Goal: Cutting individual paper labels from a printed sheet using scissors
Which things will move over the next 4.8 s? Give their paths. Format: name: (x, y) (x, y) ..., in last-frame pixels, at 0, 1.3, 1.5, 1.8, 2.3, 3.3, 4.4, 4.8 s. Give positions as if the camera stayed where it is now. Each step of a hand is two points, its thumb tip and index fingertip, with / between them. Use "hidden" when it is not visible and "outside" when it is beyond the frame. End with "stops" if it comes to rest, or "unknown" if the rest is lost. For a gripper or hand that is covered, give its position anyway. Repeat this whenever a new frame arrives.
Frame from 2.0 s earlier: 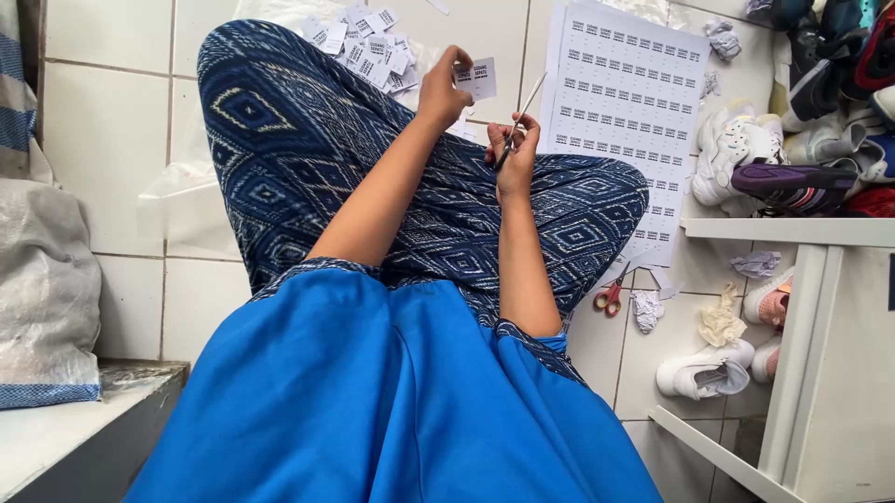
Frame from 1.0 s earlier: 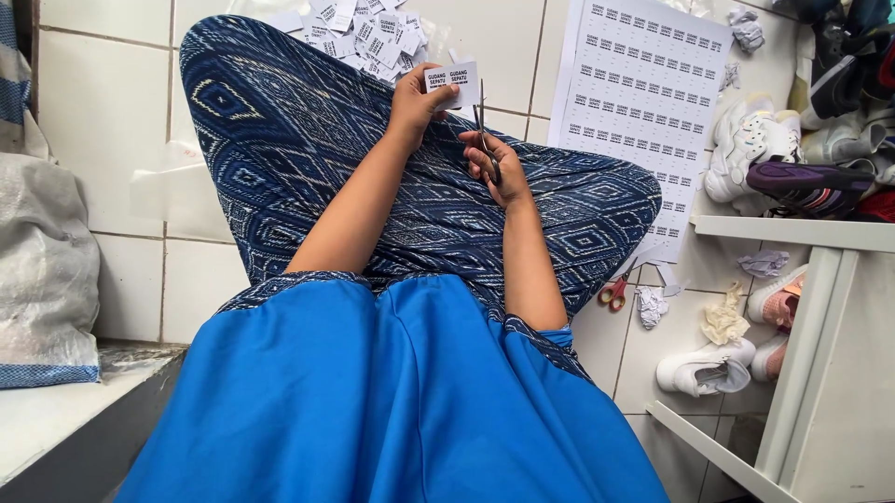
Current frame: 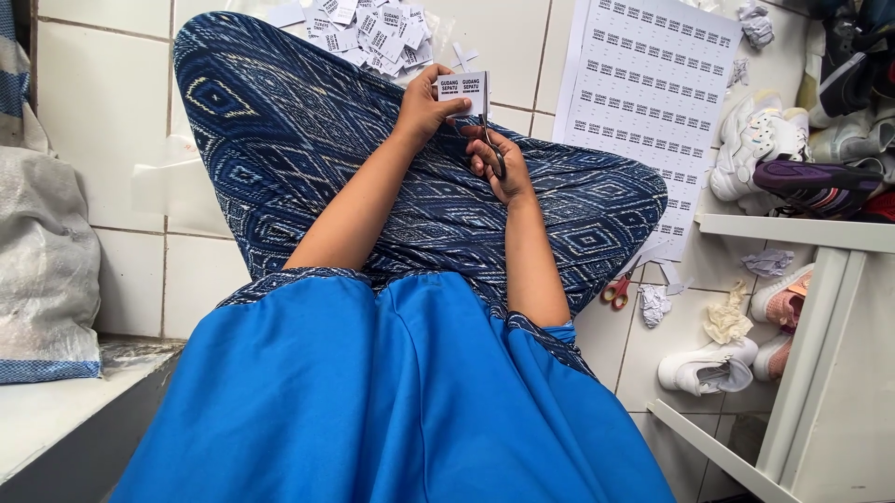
small paper label: (450, 92) (452, 94) (453, 93) (452, 93) (451, 93) (451, 72) (465, 89) (467, 89)
small paper label: (473, 92) (475, 94) (475, 95) (475, 95) (473, 95) (471, 72) (488, 87) (490, 88)
left hand: (471, 102)/(454, 85) (474, 106)/(467, 77) (474, 107)/(469, 78) (474, 108)/(469, 79) (474, 107)/(468, 79) (453, 80)/(445, 56) (470, 99)/(461, 74) (471, 100)/(464, 76)

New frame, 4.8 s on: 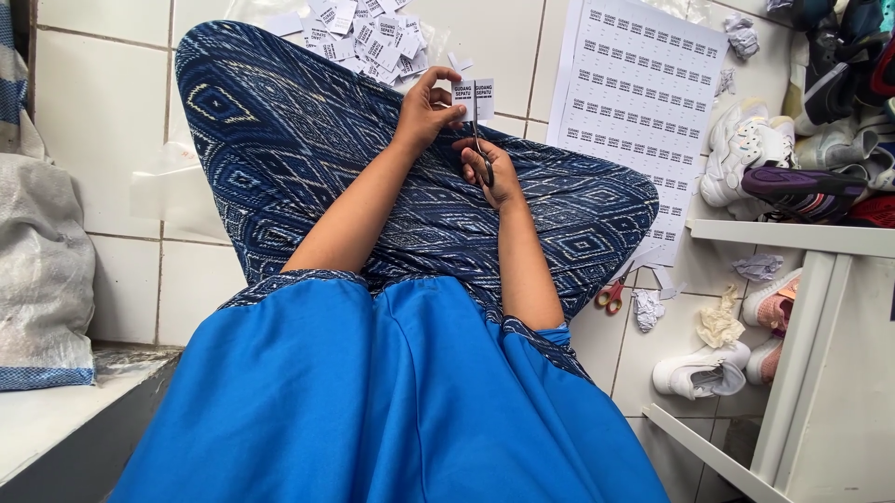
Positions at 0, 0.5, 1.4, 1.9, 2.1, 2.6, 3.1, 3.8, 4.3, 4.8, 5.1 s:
black-handled scissors: (475, 137) (476, 136) (476, 138) (477, 137) (486, 132) (496, 134) (502, 139) (482, 143) (487, 143) (495, 140) (545, 89)
small paper label: (463, 98) (463, 97) (462, 99) (465, 103) (444, 69) hidden hidden hidden hidden hidden hidden
small paper label: (485, 96) (484, 97) (483, 99) hidden hidden hidden hidden hidden (425, 106) hidden hidden
left hand: (467, 108)/(459, 85) (468, 108)/(460, 84) (468, 109)/(461, 84) (468, 117)/(464, 90) (443, 88)/(439, 59) (440, 117)/(453, 103) (427, 126)/(443, 113) (415, 131)/(430, 103) (432, 114)/(429, 107) (390, 58)/(376, 35) (447, 114)/(450, 89)
right hand: (462, 149)/(455, 145) (461, 149)/(457, 148) (460, 148)/(460, 152) (463, 144)/(463, 152) (466, 142)/(466, 144) (473, 144)/(473, 141) (474, 142)/(476, 145) (458, 149)/(482, 146) (462, 148)/(476, 146) (468, 145)/(478, 142) (513, 99)/(527, 95)

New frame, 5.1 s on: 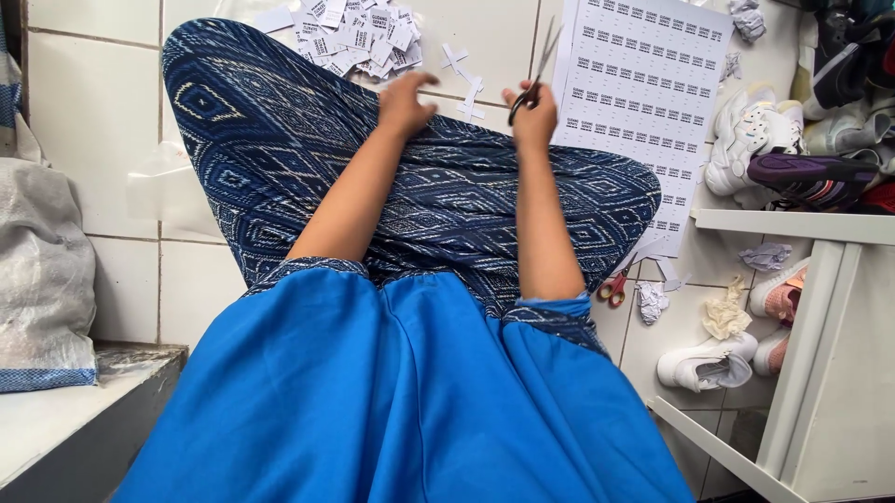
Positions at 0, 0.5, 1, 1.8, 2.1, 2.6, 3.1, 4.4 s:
black-handled scissors: (537, 78) (586, 106) (598, 96) (532, 37) (467, 64) (538, 60) (589, 77) (608, 75)
printed label sheet: (642, 108) (642, 108) (661, 95) (569, 12) (487, 5) (443, 15) outside outside
stack of printed label sheets: hidden hidden (649, 98) (649, 98) (649, 98) (649, 98) (639, 109) (625, 108)
left hand: (438, 107)/(440, 81) (450, 167)/(458, 164) (450, 167)/(457, 164) (468, 110)/(466, 71) (436, 55)/(427, 33) (417, 64)/(413, 66) (369, 38)/(371, 40) (363, 46)/(366, 50)
right hand: (505, 90)/(520, 86) (561, 126)/(582, 123) (583, 117)/(595, 112) (537, 46)/(534, 31) (474, 84)/(466, 63) (505, 62)/(529, 45) (566, 93)/(577, 90) (577, 96)/(595, 85)

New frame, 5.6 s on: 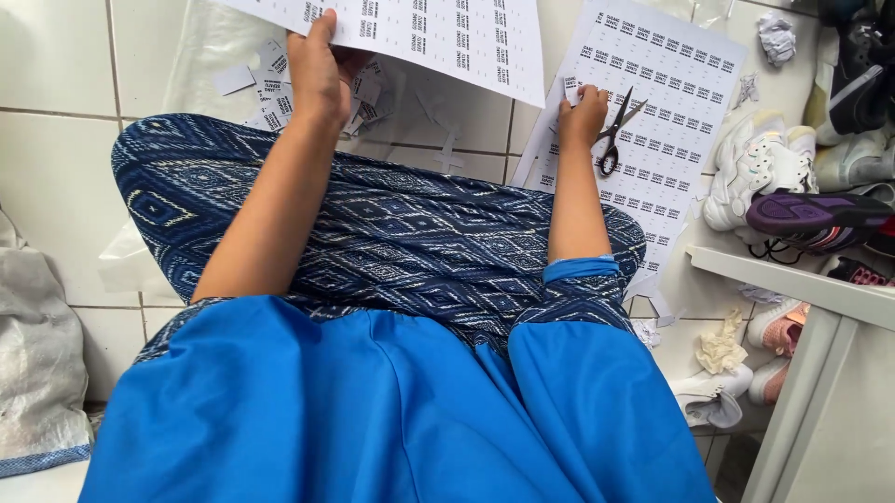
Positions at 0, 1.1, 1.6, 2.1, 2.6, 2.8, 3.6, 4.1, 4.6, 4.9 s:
printed label sheet: (406, 25) (283, 21) (287, 25) (284, 28) (291, 18) (293, 17) (344, 22) (349, 20) (454, 49) (433, 54)
small paper label: (571, 91) (500, 84) hidden hidden hidden hidden hidden hidden hidden hidden
small paper label: hidden (575, 103) (575, 103) (575, 103) (574, 104) (574, 103) (493, 70) hidden hidden hidden
left hand: (327, 14)/(323, 20) (264, 10)/(261, 21) (270, 10)/(269, 23) (263, 10)/(265, 21) (268, 8)/(270, 13) (266, 8)/(269, 19) (272, 5)/(274, 5) (289, 13)/(294, 23) (400, 64)/(393, 62) (417, 97)/(413, 88)
right hand: (567, 99)/(577, 94) (499, 101)/(501, 76) (547, 117)/(576, 113) (460, 98)/(479, 69) (565, 103)/(581, 99) (566, 104)/(583, 97) (496, 88)/(513, 68) (483, 131)/(477, 83) (541, 117)/(558, 101) (595, 135)/(613, 127)

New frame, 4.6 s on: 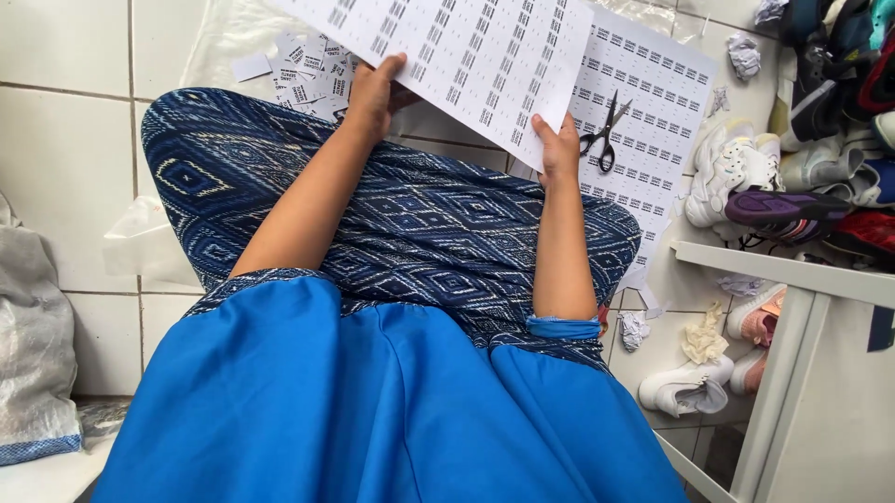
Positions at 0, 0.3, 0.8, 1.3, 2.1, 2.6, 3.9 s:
black-handled scissors: (606, 131) (607, 128) (606, 127) (598, 131) (574, 136) (585, 128) (489, 150)
printed label sheet: (454, 49) (433, 55) (413, 35) (337, 20) (418, 51) (408, 52) (376, 66)
left hand: (404, 60)/(396, 59) (417, 94)/(413, 86) (405, 81)/(392, 83) (369, 50)/(361, 64) (434, 110)/(418, 111) (439, 110)/(430, 108) (460, 116)/(450, 106)
right hand: (534, 116)/(548, 103) (580, 140)/(596, 133) (576, 147)/(598, 137) (564, 133)/(582, 149) (548, 157)/(578, 149) (552, 142)/(576, 138) (475, 161)/(477, 162)

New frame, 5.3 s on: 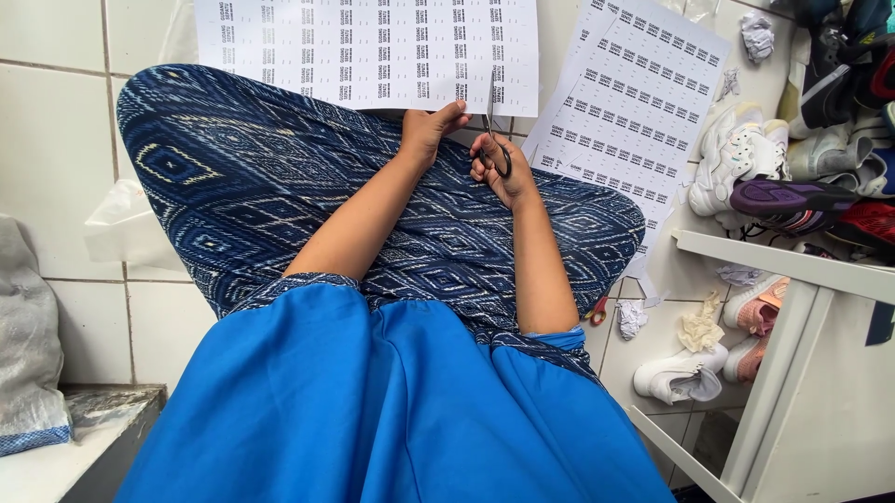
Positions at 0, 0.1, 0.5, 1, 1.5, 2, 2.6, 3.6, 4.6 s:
printed label sheet: (368, 47) (368, 47) (368, 47) (367, 45) (366, 45) (366, 43) (366, 43) (367, 43) (384, 40)

